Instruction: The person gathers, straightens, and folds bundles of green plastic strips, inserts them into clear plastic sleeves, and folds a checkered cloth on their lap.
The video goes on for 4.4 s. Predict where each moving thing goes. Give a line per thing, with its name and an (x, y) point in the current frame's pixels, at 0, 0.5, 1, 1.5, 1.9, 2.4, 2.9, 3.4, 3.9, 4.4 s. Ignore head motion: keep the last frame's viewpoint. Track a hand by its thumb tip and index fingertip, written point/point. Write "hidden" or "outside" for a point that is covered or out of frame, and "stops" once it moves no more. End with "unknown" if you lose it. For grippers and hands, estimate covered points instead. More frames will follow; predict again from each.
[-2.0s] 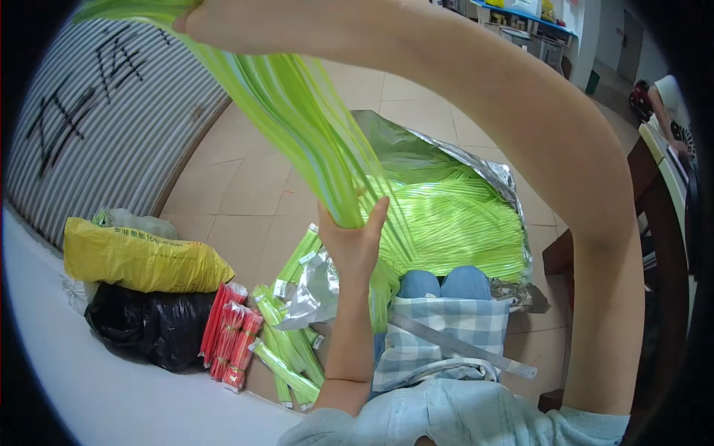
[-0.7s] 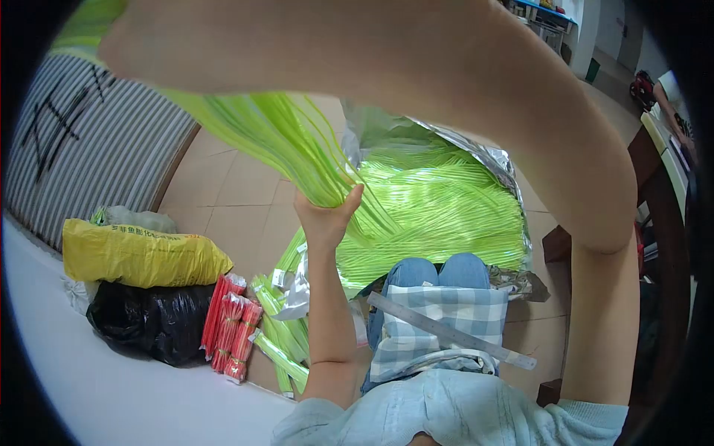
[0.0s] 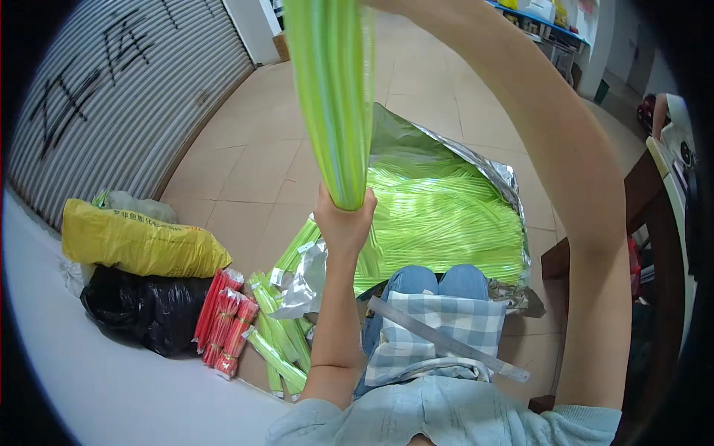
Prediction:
bundle of green plastic strips: (347, 135) (369, 134) (370, 154) (353, 222) (301, 236) (342, 208) (459, 249) (476, 288) (504, 358) (472, 269)
metal ruler: (446, 339) (446, 339) (446, 339) (446, 339) (428, 328) (506, 238) (499, 257) (502, 327) (493, 411) (467, 316)

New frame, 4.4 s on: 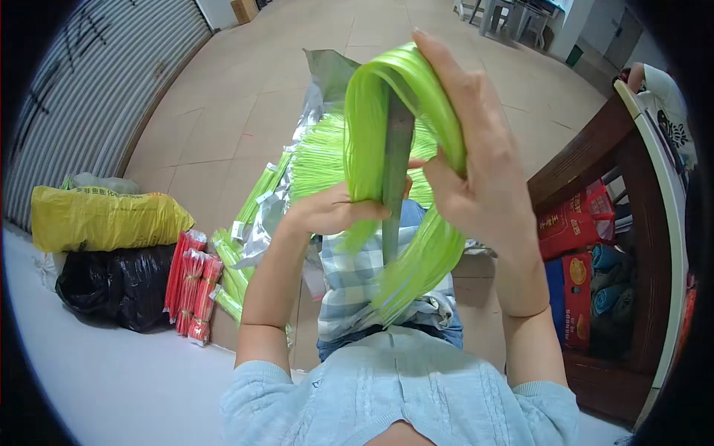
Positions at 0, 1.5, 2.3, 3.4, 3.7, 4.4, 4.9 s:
bundle of green plastic strips: (407, 145) (385, 166) (410, 167) (405, 163) (377, 160) (349, 170) (343, 170)
clear plastic sleeve: hidden hidden (301, 267) (293, 282) (344, 226) (287, 70) (310, 64)
left hand: (391, 218)/(414, 168) (401, 211)/(406, 196) (290, 243)/(296, 242) (290, 286)/(291, 288) (324, 204)/(328, 209) (283, 71)/(289, 73) (341, 93)/(343, 80)
right hand: (459, 156)/(427, 51) (400, 189)/(402, 179) (407, 183)/(402, 183) (397, 191)/(396, 196) (377, 198)/(365, 200) (360, 214)/(356, 212) (359, 224)/(354, 221)

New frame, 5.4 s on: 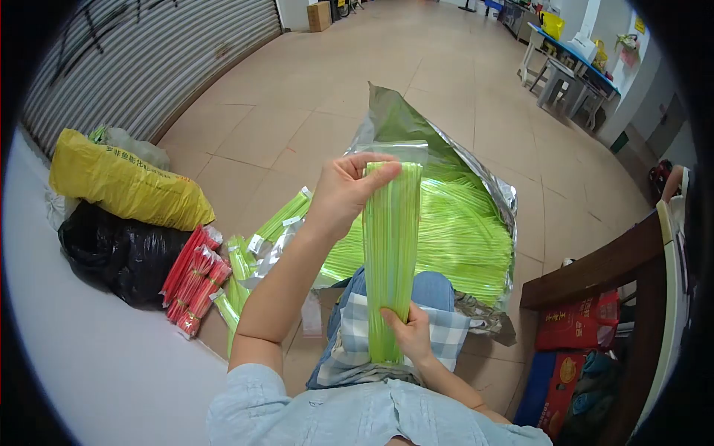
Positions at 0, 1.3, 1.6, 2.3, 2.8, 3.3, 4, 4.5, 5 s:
bundle of green plastic strips: (389, 259) (359, 254) (343, 254) (322, 217) (314, 165) (310, 169) (306, 152) (417, 294) (416, 298)
metal ruler: hidden hidden hidden (407, 321) (390, 277) (394, 281) (379, 260) (391, 357) (391, 357)
clear plastic sleeve: (394, 178) (354, 247) (337, 248) (317, 211) (306, 155) (308, 166) (306, 152) (415, 300) (414, 306)
left hand: (396, 173)/(397, 168) (367, 282)/(361, 276) (351, 214)/(356, 208) (314, 184)/(323, 180) (371, 229)/(377, 212) (382, 233)/(382, 216) (357, 231)/(351, 218) (414, 327)/(415, 322) (410, 342)/(418, 341)
right hand: (383, 312)/(382, 303) (377, 344)/(374, 333) (372, 342)/(369, 334) (416, 322)/(410, 325) (401, 284)/(393, 288) (402, 290)/(394, 293) (448, 333)/(441, 334) (482, 359)/(485, 349) (424, 379)/(422, 374)

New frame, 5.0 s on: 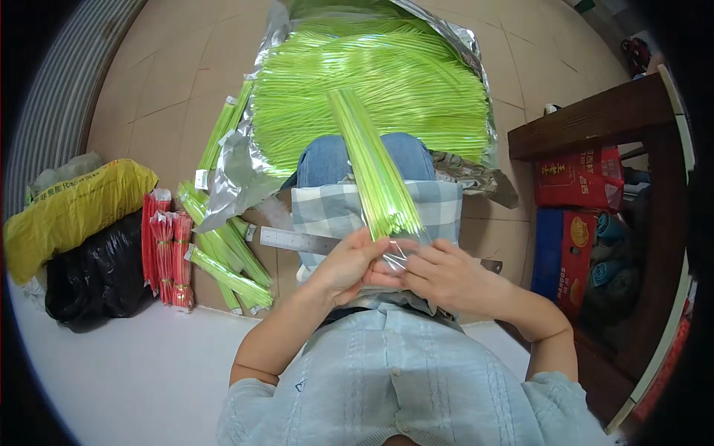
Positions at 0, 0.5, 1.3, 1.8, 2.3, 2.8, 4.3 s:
bundle of green plastic strips: (377, 173) (379, 180) (378, 182) (377, 184) (375, 191) (191, 196) hidden
clear plastic sleeve: (379, 184) (380, 186) (378, 182) (377, 184) (375, 191) (191, 196) hidden
left hand: (387, 237)/(399, 232) (377, 275)/(373, 228) (358, 253)/(359, 257) (361, 260)/(360, 246) (366, 278)/(353, 245) (220, 234)/(205, 216) (303, 150)/(305, 160)
right hand: (422, 287)/(417, 282) (436, 262)/(432, 242) (407, 258)/(410, 263) (406, 259)/(413, 259) (401, 238)/(391, 244) (353, 219)/(335, 195) (315, 135)/(307, 129)

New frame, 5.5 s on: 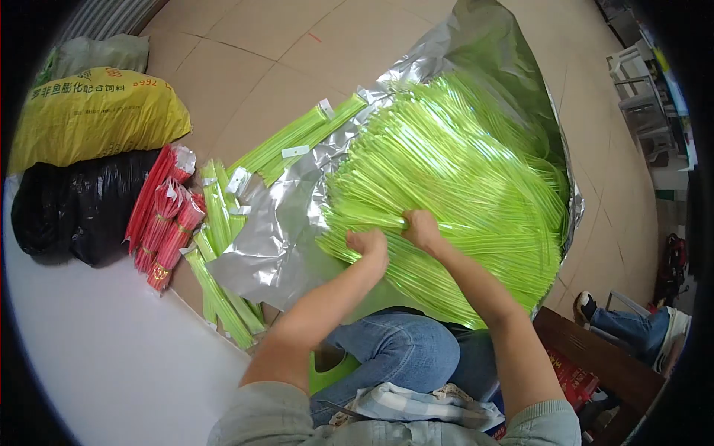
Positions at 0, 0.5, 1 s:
bunch of green plastic strips: (435, 229) (578, 209) hidden
bunch of green plastic strips: (396, 251) (540, 240) hidden
left hand: (371, 235)/(354, 233) (585, 282)/(579, 236) unknown
right hand: (405, 231)/(405, 216) (553, 292)/(561, 251) unknown

